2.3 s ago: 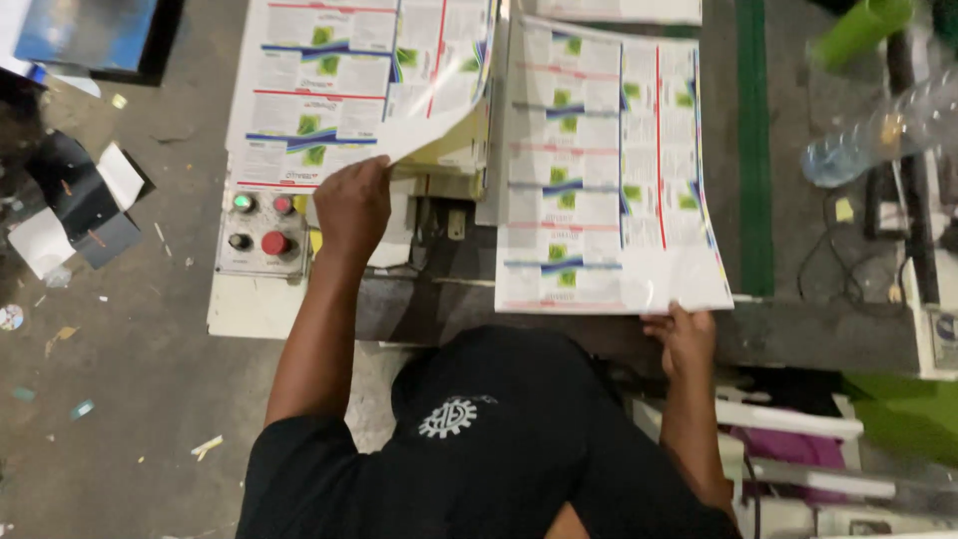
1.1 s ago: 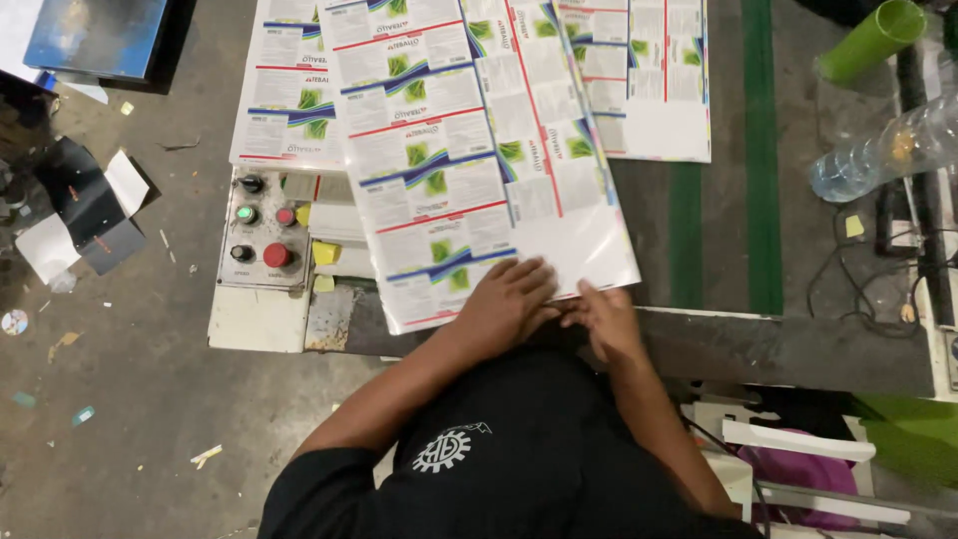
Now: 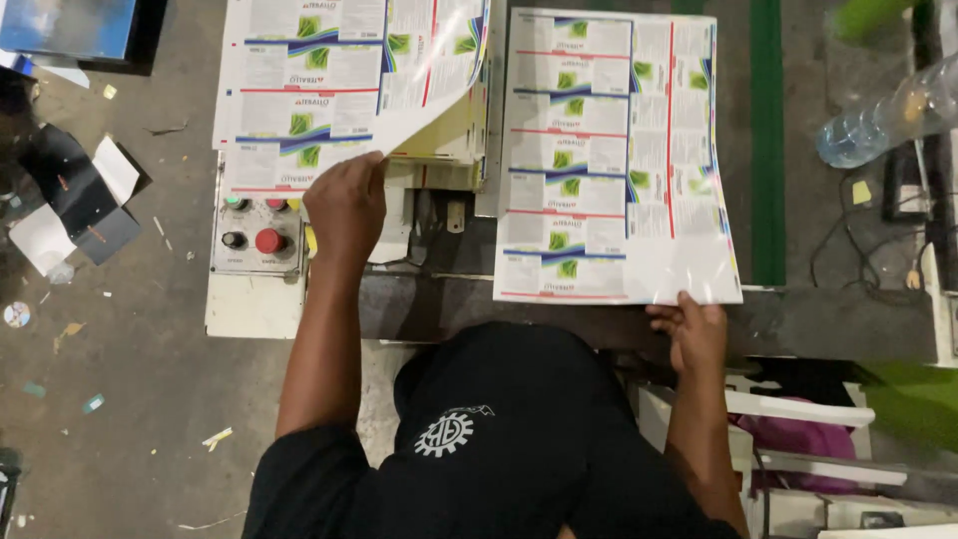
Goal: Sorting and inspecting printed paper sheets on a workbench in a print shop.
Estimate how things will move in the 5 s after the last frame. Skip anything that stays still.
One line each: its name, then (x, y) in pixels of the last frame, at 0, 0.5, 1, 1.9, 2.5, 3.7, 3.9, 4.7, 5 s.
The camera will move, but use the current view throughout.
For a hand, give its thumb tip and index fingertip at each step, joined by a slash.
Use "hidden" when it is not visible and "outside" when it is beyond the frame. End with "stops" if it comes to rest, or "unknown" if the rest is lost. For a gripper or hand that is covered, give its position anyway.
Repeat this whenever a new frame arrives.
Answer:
printed label sheet: (614, 157) (604, 78) outside outside hidden hidden hidden hidden hidden
printed label sheet: (359, 63) (362, 46) (462, 129) (622, 183) (614, 130) outside outside hidden hidden
printed label sheet: hidden (222, 28) (222, 28) (339, 38) (375, 99) (566, 171) (606, 193) (614, 154) (607, 94)
printed label sheet: hidden hidden hidden hidden (313, 16) (313, 16) (313, 16) (350, 94) (345, 74)
left hand: (383, 164)/(379, 160) (392, 191)/(391, 181) (546, 289)/(541, 261) (382, 148)/(384, 142) (397, 196)/(396, 187) (427, 184)/(380, 128) (407, 190)/(386, 152) (384, 181)/(380, 176) (391, 180)/(389, 173)
right hand: (682, 293)/(678, 282) (680, 216)/(674, 210) (571, 268)/(565, 255) (697, 313)/(698, 299) (679, 248)/(679, 237) (669, 284)/(673, 267) (687, 302)/(689, 289) (690, 266)/(695, 251) (690, 205)/(689, 196)

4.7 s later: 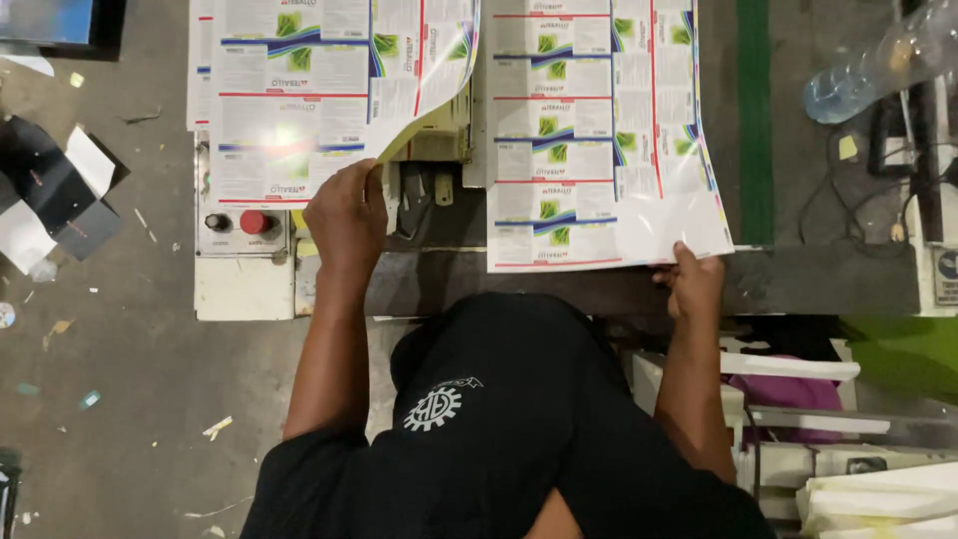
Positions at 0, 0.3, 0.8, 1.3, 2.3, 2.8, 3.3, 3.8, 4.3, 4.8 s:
printed label sheet: (602, 132) (593, 73) outside outside outside hidden hidden hidden hidden hidden
printed label sheet: (341, 75) (336, 54) (389, 133) (505, 160) (555, 119) (558, 34) (558, 34) (558, 34) (558, 34) hidden
printed label sheet: (199, 63) (199, 63) (199, 63) (199, 63) (281, 55) (319, 84) (443, 116) (574, 146) (592, 157) (587, 105)
printed label sheet: hidden hidden hidden hidden (149, 48) (149, 48) (149, 48) (149, 48) (305, 23) (330, 54)
left hand: (375, 168)/(371, 163) (382, 167)/(380, 160) (540, 273)/(533, 246) (407, 146)/(373, 102) (379, 160)/(375, 153) (429, 203)/(428, 193) (515, 248)/(513, 214) (418, 183)/(368, 120) (364, 133)/(356, 130) (383, 173)/(382, 169)
right hand: (678, 244)/(682, 230) (675, 185)/(674, 176) (549, 258)/(542, 244) (654, 254)/(654, 240) (665, 241)/(668, 229) (632, 240)/(639, 222) (595, 249)/(585, 241) (675, 276)/(674, 265) (675, 287)/(672, 279) (663, 229)/(659, 220)

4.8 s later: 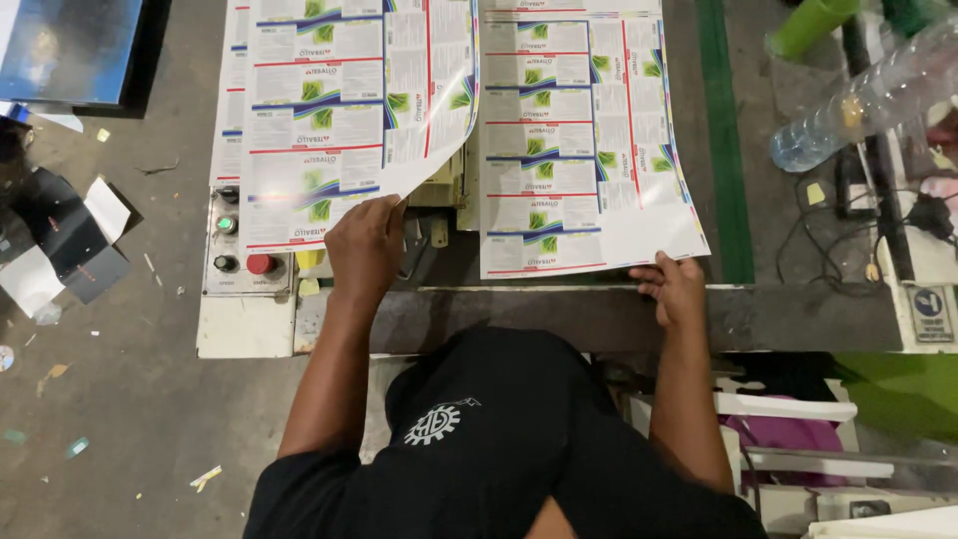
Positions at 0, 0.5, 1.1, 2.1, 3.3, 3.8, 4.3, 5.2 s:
printed label sheet: (584, 142) (574, 4) (574, 4) (574, 4) hidden hidden hidden hidden
printed label sheet: (359, 105) (418, 142) (536, 181) (586, 175) (609, 42) (609, 42) (609, 42) hidden
printed label sheet: (229, 90) (229, 90) (229, 90) (353, 102) (499, 165) (605, 178) (603, 186) outside
printed label sheet: hidden hidden hidden (324, 76) (324, 76) (324, 76) (373, 99) (422, 143)
left hand: (396, 205)/(395, 202) (517, 265)/(516, 251) (414, 177)/(387, 142) (388, 194)/(387, 193) (453, 201)/(453, 202) (389, 189)/(380, 158) (407, 195)/(406, 187) (527, 272)/(522, 263)
right hand: (662, 255)/(657, 247) (572, 276)/(565, 257) (657, 283)/(654, 271) (677, 286)/(678, 273) (622, 277)/(616, 268) (687, 297)/(686, 288) (680, 310)/(681, 299) (574, 282)/(567, 263)

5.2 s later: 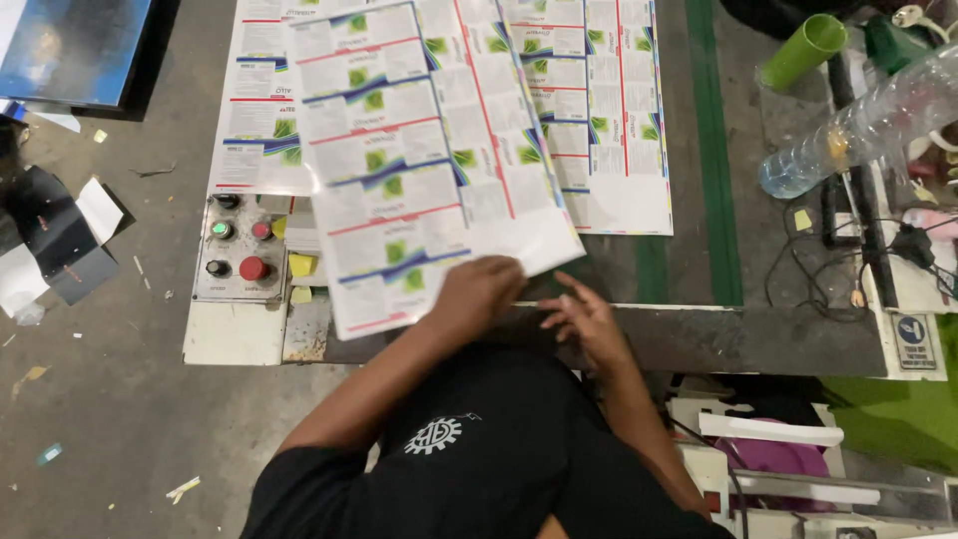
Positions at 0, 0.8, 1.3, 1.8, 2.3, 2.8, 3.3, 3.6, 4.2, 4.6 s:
printed label sheet: (427, 157) (558, 196) (561, 208) (560, 166) (549, 108) (549, 108) (549, 108) (549, 108) hidden hidden
printed label sheet: (266, 90) (266, 90) (303, 102) (344, 116) (348, 155) (462, 197) (581, 202) (587, 217) (571, 152) (570, 38)
printed label sheet: hidden hidden hidden (221, 116) (221, 116) (221, 116) (221, 116) (321, 110) (326, 113) (353, 146)
left hand: (522, 287)/(516, 278) (411, 215)/(375, 170) (380, 192)/(373, 189) (395, 209)/(391, 208) (457, 262)/(454, 256) (500, 282)/(494, 254) (399, 223)/(378, 178) (379, 195)/(374, 193) (368, 199)/(368, 196) (443, 242)/(443, 243)
right hand: (567, 298)/(561, 280) (660, 316)/(658, 306) (671, 324)/(670, 314) (653, 283)/(650, 275) (616, 280)/(618, 264) (589, 294)/(578, 290) (671, 315)/(667, 307) (673, 325)/(668, 317) (640, 257)/(636, 252) (599, 290)/(598, 273)

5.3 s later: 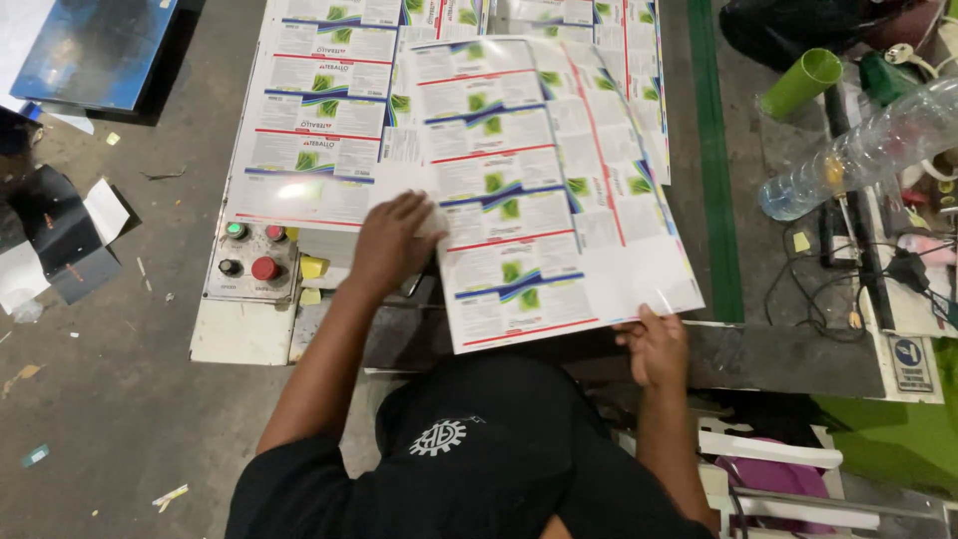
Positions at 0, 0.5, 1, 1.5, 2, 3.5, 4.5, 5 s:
printed label sheet: (546, 192) (607, 216) (608, 185) (606, 125) (606, 125) hidden hidden hidden
printed label sheet: (344, 105) (354, 103) (369, 114) (377, 109) (471, 183) (590, 181) (621, 69) (621, 69)
printed label sheet: hidden hidden hidden hidden (302, 102) (362, 113) (465, 187) (565, 191)
left hand: (441, 234)/(428, 206) (396, 206)/(397, 207) (399, 214)/(396, 213) (411, 227)/(413, 222) (543, 318)/(536, 296) (392, 211)/(388, 208) (537, 320)/(534, 295) (418, 265)/(407, 212)
right hand: (642, 306)/(637, 300) (673, 337)/(668, 330) (653, 314)/(649, 311) (634, 299)/(640, 285) (570, 297)/(561, 292) (657, 296)/(653, 288) (567, 298)/(561, 289) (659, 308)/(656, 299)

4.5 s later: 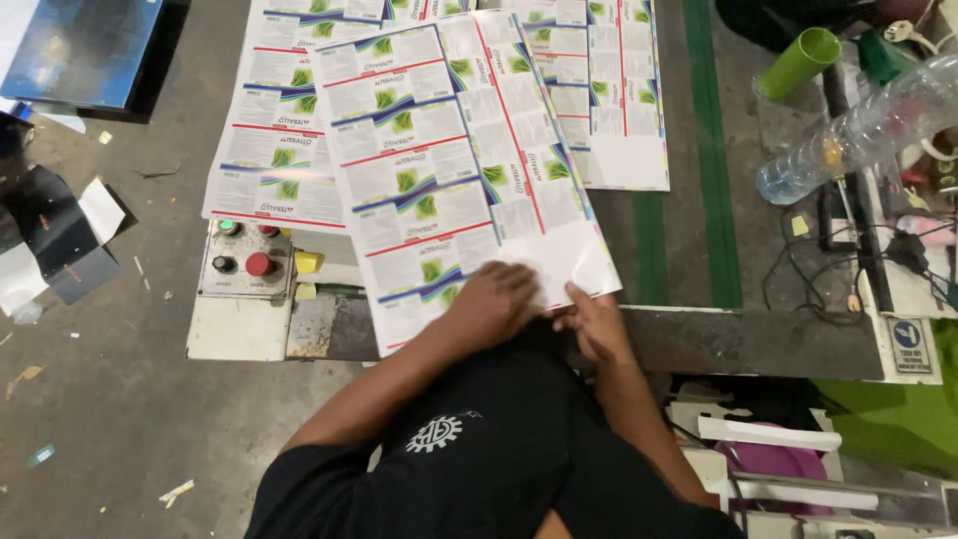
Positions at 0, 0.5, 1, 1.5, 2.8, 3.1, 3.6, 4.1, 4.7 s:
printed label sheet: (457, 177) (562, 178) (603, 206) (586, 145) (609, 32) (609, 32) (609, 32) hidden hidden
printed label sheet: (284, 105) (284, 105) (365, 96) (363, 100) (531, 174) (573, 184) (594, 200) (582, 119) (586, 76)
printed label sheet: hidden hidden hidden hidden (335, 110) (335, 110) (343, 108) (336, 107) (405, 138)
left hand: (536, 310)/(532, 285) (415, 256)/(402, 202) (399, 208)/(392, 213) (397, 210)/(394, 211) (432, 257)/(421, 221) (393, 249)/(392, 219) (391, 222)/(383, 218) (364, 199)/(364, 194) (504, 269)/(502, 260)
right hand: (567, 287)/(561, 278) (660, 296)/(657, 287) (681, 324)/(682, 313) (652, 251)/(650, 244) (654, 287)/(650, 279) (685, 306)/(681, 298) (688, 319)/(681, 314) (668, 228)/(662, 222) (565, 279)/(557, 263)

